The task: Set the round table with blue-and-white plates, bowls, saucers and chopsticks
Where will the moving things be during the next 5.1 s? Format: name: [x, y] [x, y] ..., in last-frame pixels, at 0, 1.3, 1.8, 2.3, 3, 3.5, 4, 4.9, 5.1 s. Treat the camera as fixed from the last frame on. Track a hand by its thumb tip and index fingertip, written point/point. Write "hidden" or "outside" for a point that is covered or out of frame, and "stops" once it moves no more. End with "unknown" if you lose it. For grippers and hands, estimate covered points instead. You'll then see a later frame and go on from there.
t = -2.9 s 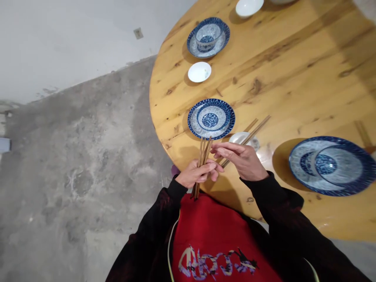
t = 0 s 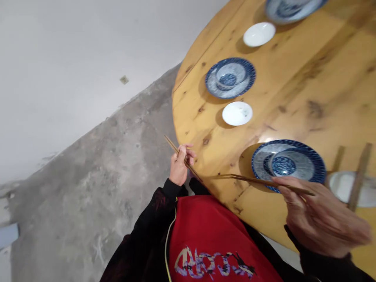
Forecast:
pair of wooden chopsticks: [273, 184] [235, 124] [235, 122] [235, 124] [235, 114] [236, 120] stops
pair of wooden chopsticks: [183, 159] [190, 113] [196, 114] [193, 107] [189, 97] [155, 72] [176, 4] [218, 15] [230, 11]
left hand: [184, 145]/[192, 147] [199, 114]/[195, 124] [211, 112]/[203, 121] unknown
right hand: [281, 184]/[265, 177] [254, 98]/[254, 100] [260, 92]/[260, 95] [260, 91]/[260, 95] [222, 90]/[221, 90] [163, 51]/[163, 64] outside/[182, 4] outside outside

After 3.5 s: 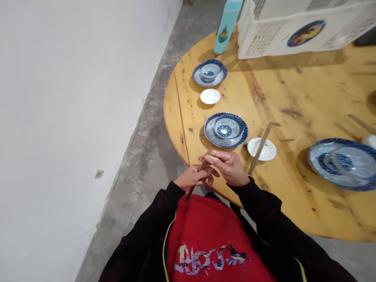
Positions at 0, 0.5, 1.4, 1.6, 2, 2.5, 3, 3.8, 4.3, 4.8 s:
pair of wooden chopsticks: [199, 174] [195, 123] [203, 100] [204, 93] [199, 89] [206, 88] [206, 89] [207, 89] [207, 88] [205, 90]
left hand: [216, 170]/[218, 180] [164, 140]/[170, 136] [188, 120]/[193, 123] [187, 110]/[190, 120] [185, 100]/[186, 111] [191, 98]/[191, 105] [191, 95]/[190, 101] [190, 93]/[188, 101] [190, 93]/[189, 100] [190, 98]/[189, 101]
right hand: [205, 157]/[203, 164] [205, 116]/[202, 121] [210, 90]/[206, 96] [215, 81]/[215, 89] [212, 83]/[213, 88] [221, 85]/[223, 84] [226, 89]/[226, 87] stops

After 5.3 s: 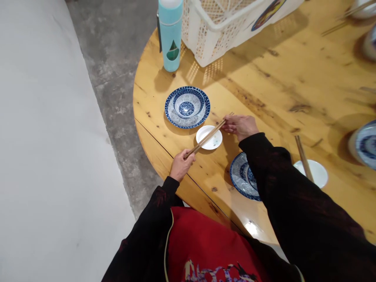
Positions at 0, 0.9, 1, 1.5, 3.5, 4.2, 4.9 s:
pair of wooden chopsticks: [208, 137] [205, 134] [205, 134] [205, 134] [205, 134] [211, 131] [204, 125]
left hand: [194, 155]/[194, 157] [160, 164]/[162, 163] [161, 161]/[163, 161] [156, 167]/[156, 164] [187, 193]/[183, 200] [197, 152]/[191, 145] [194, 148]/[192, 146]
right hand: [224, 118]/[225, 119] [234, 195]/[227, 196] [231, 205]/[225, 205] [242, 214]/[236, 214] unknown

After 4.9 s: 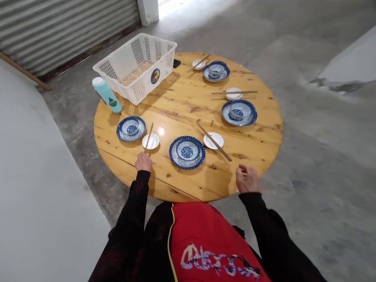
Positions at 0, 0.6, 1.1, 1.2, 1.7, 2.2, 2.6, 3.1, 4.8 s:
pair of wooden chopsticks: [149, 139] [187, 146] hidden hidden hidden hidden hidden hidden hidden
bundle of wooden chopsticks: hidden hidden [220, 157] [227, 157] [312, 164] [311, 149] [303, 122] [279, 114] [270, 88]
left hand: [146, 156]/[147, 155] [188, 162]/[192, 167] [224, 166]/[227, 171] [233, 167]/[234, 172] [335, 184]/[317, 187] [341, 162]/[325, 169] [325, 128]/[319, 137] [314, 107]/[298, 117] [278, 78]/[274, 87]
right hand: [237, 170]/[237, 167] [213, 155]/[215, 163] [218, 178]/[216, 183] [225, 180]/[220, 183] [308, 196]/[288, 191] [315, 178]/[294, 172] [308, 147]/[292, 149] [292, 139]/[282, 141] [254, 96]/[254, 98]

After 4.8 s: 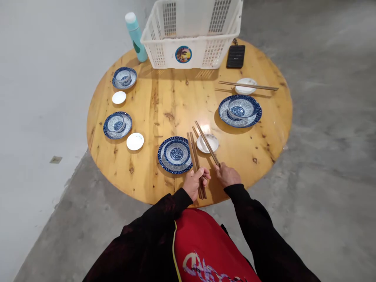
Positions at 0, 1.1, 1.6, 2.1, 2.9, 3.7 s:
pair of wooden chopsticks: [248, 85] [248, 85] [248, 85] [248, 85] [251, 85] [294, 56]
bundle of wooden chopsticks: [196, 165] [324, 159] [340, 133] [314, 100] [311, 87] hidden
left hand: [206, 167]/[207, 173] outside/[349, 177] outside/[363, 148] [347, 90]/[335, 109] [326, 71]/[312, 91] unknown
right hand: [215, 167]/[219, 170] [330, 202]/[310, 203] [345, 173]/[330, 178] [334, 132]/[326, 142] [270, 90]/[269, 94] [330, 66]/[318, 82]

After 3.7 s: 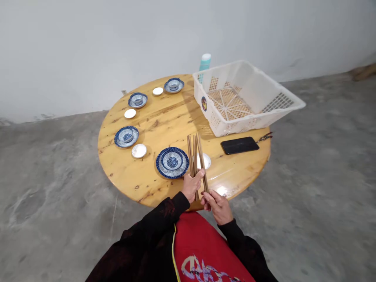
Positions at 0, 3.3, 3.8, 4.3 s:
bundle of wooden chopsticks: hidden [213, 179] [209, 181] [226, 182]
right hand: [204, 192]/[202, 199] [200, 168]/[202, 180] [197, 170]/[199, 185] [214, 170]/[214, 186]

